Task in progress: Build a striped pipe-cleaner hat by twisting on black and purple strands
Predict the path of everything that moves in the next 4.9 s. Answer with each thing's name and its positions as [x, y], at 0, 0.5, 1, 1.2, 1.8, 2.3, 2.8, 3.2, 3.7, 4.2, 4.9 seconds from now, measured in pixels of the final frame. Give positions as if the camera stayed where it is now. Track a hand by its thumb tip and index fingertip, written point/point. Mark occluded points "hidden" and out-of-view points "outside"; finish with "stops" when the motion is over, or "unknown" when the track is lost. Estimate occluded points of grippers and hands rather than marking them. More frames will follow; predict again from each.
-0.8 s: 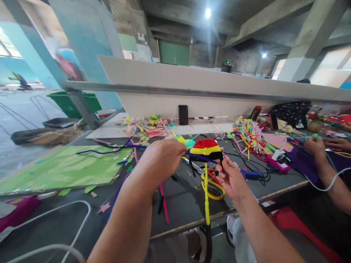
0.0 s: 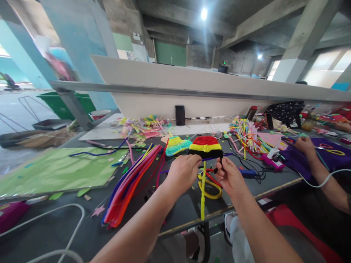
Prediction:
red, yellow and black striped pipe-cleaner hat: [206, 148] [207, 148] [213, 145] [218, 143] [218, 142] [203, 149] [205, 152] [216, 151] [209, 156] stops
purple pipe cleaner: [209, 159] [207, 162] [206, 165] [158, 147] [195, 157] [216, 163] [215, 164] [219, 163] [215, 167] [215, 168] [219, 165]
left hand: [199, 162]/[201, 162] [203, 165]/[203, 165] [190, 170]/[190, 172] [160, 147]/[160, 146] [190, 154]/[188, 151] [205, 164]/[205, 164] [205, 167]/[205, 166] [188, 156]/[186, 149] [200, 168]/[200, 168] [206, 169]/[207, 170] [207, 171]/[208, 171]
right hand: [221, 159]/[220, 161] [222, 160]/[220, 162] [230, 157]/[228, 158] [234, 157]/[232, 157] [234, 158]/[234, 159] [219, 162]/[221, 164] [222, 160]/[219, 164] [228, 158]/[225, 161] [220, 161]/[219, 165] [219, 161]/[217, 164] [219, 162]/[220, 169]

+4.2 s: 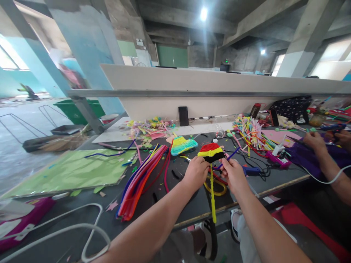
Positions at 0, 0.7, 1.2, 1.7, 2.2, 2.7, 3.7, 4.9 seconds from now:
red, yellow and black striped pipe-cleaner hat: [211, 153] [211, 152] [213, 151] [215, 150] [210, 157] [207, 161] [202, 162] [201, 160]
purple pipe cleaner: [219, 166] [222, 162] [223, 163] [218, 161] [214, 167] [210, 171] [203, 154] [204, 154]
left hand: [209, 166]/[211, 168] [210, 168]/[212, 169] [204, 167]/[212, 161] [185, 148]/[199, 148] [199, 161]/[201, 157] [199, 153]/[199, 157] [200, 156]/[202, 161] [207, 186]/[200, 190]
right hand: [222, 158]/[221, 161] [222, 159]/[223, 166] [226, 156]/[228, 165] [229, 156]/[231, 163] [218, 161]/[221, 168] [215, 170]/[217, 162] [206, 154]/[204, 152] [208, 145]/[206, 148]

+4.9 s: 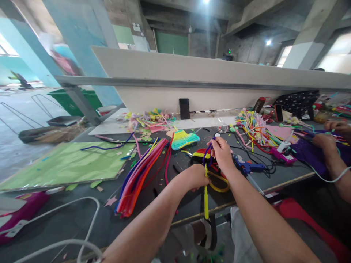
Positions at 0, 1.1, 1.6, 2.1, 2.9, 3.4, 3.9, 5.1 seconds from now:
red, yellow and black striped pipe-cleaner hat: [204, 156] [206, 153] [207, 152] [206, 150] [204, 152] [206, 151] stops
purple pipe cleaner: [208, 150] [207, 145] [207, 144] [208, 141] [201, 143] [204, 149] [205, 149] [208, 150]
left hand: [211, 183]/[204, 187] [201, 156]/[203, 154] [203, 154]/[204, 154] [204, 155]/[206, 153] [202, 154]/[204, 155] [204, 151]/[205, 152] [203, 151]/[205, 150] [199, 152]/[202, 152]
right hand: [212, 140]/[210, 143] [210, 137]/[209, 140] [210, 136]/[208, 139] [209, 137]/[206, 141] [205, 151]/[203, 149] [210, 153]/[211, 153] [209, 152]/[209, 150] [209, 150]/[208, 150]

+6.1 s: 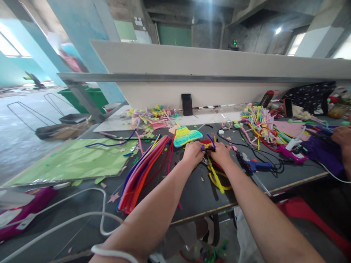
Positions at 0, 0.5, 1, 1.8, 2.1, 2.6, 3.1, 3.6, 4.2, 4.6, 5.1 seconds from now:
red, yellow and black striped pipe-cleaner hat: [208, 147] [208, 147] [209, 147] [208, 147] [208, 146] [207, 146] [208, 147] [207, 149] [205, 146] [201, 145] [201, 146]
purple pipe cleaner: [210, 148] [210, 148] [211, 149] [210, 151] [209, 149] [208, 149] [206, 145] [204, 143] [202, 143] [204, 146] [205, 149]
left hand: [204, 152]/[205, 150] [205, 152]/[205, 152] [204, 151]/[205, 152] [204, 154]/[206, 155] [204, 155]/[205, 154] [201, 154]/[202, 153] [203, 148]/[207, 143] [209, 145]/[208, 145] unknown
right hand: [210, 150]/[209, 150] [210, 150]/[209, 150] [212, 150]/[210, 150] [212, 149]/[211, 150] [211, 149]/[210, 150] [210, 149]/[211, 149] [209, 152]/[207, 150] [205, 160]/[204, 154] [203, 152]/[203, 153] [209, 143]/[209, 147] [215, 145]/[213, 149]

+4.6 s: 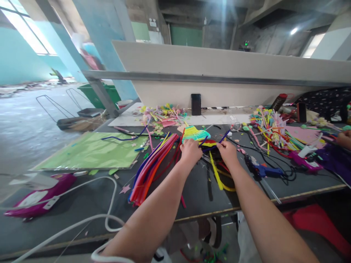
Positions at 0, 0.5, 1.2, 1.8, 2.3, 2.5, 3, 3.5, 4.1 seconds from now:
red, yellow and black striped pipe-cleaner hat: [209, 145] [209, 146] [229, 131] [228, 137] [237, 149] [235, 148] [235, 148] [231, 146] [242, 138]
purple pipe cleaner: [212, 147] [213, 149] [234, 138] [234, 152] [241, 166] [240, 166] [239, 165] [233, 163] [237, 151]
left hand: [200, 148]/[199, 150] [197, 150]/[197, 150] [213, 140]/[213, 143] [221, 148]/[220, 143] [226, 155]/[227, 149] [223, 152]/[225, 147] [219, 145]/[220, 140] [228, 162]/[227, 156] [213, 141]/[211, 135]
right hand: [218, 143]/[217, 148] [223, 146]/[221, 150] [248, 136]/[244, 133] [284, 138]/[264, 132] [248, 158]/[240, 154] [248, 157]/[238, 148] [246, 155]/[238, 148] [242, 154]/[235, 146] [253, 148]/[247, 141]

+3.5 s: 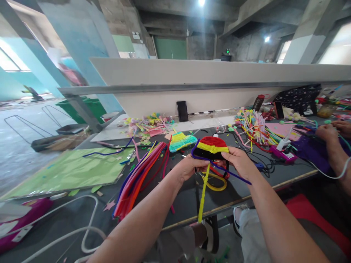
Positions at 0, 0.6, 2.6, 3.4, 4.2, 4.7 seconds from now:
red, yellow and black striped pipe-cleaner hat: [212, 148] [221, 140] [215, 154] [215, 152] [214, 151] [213, 150]
purple pipe cleaner: [215, 164] [218, 152] [204, 160] [206, 163] [207, 161] [202, 155]
left hand: [210, 163]/[209, 158] [195, 145]/[194, 140] [209, 164]/[204, 168] [207, 155]/[204, 162] [209, 163]/[208, 162] [209, 157]/[206, 162]
right hand: [221, 154]/[216, 147] [230, 147]/[226, 141] [210, 158]/[209, 154] [215, 170]/[209, 158] [210, 166]/[210, 162] [217, 161]/[213, 156]

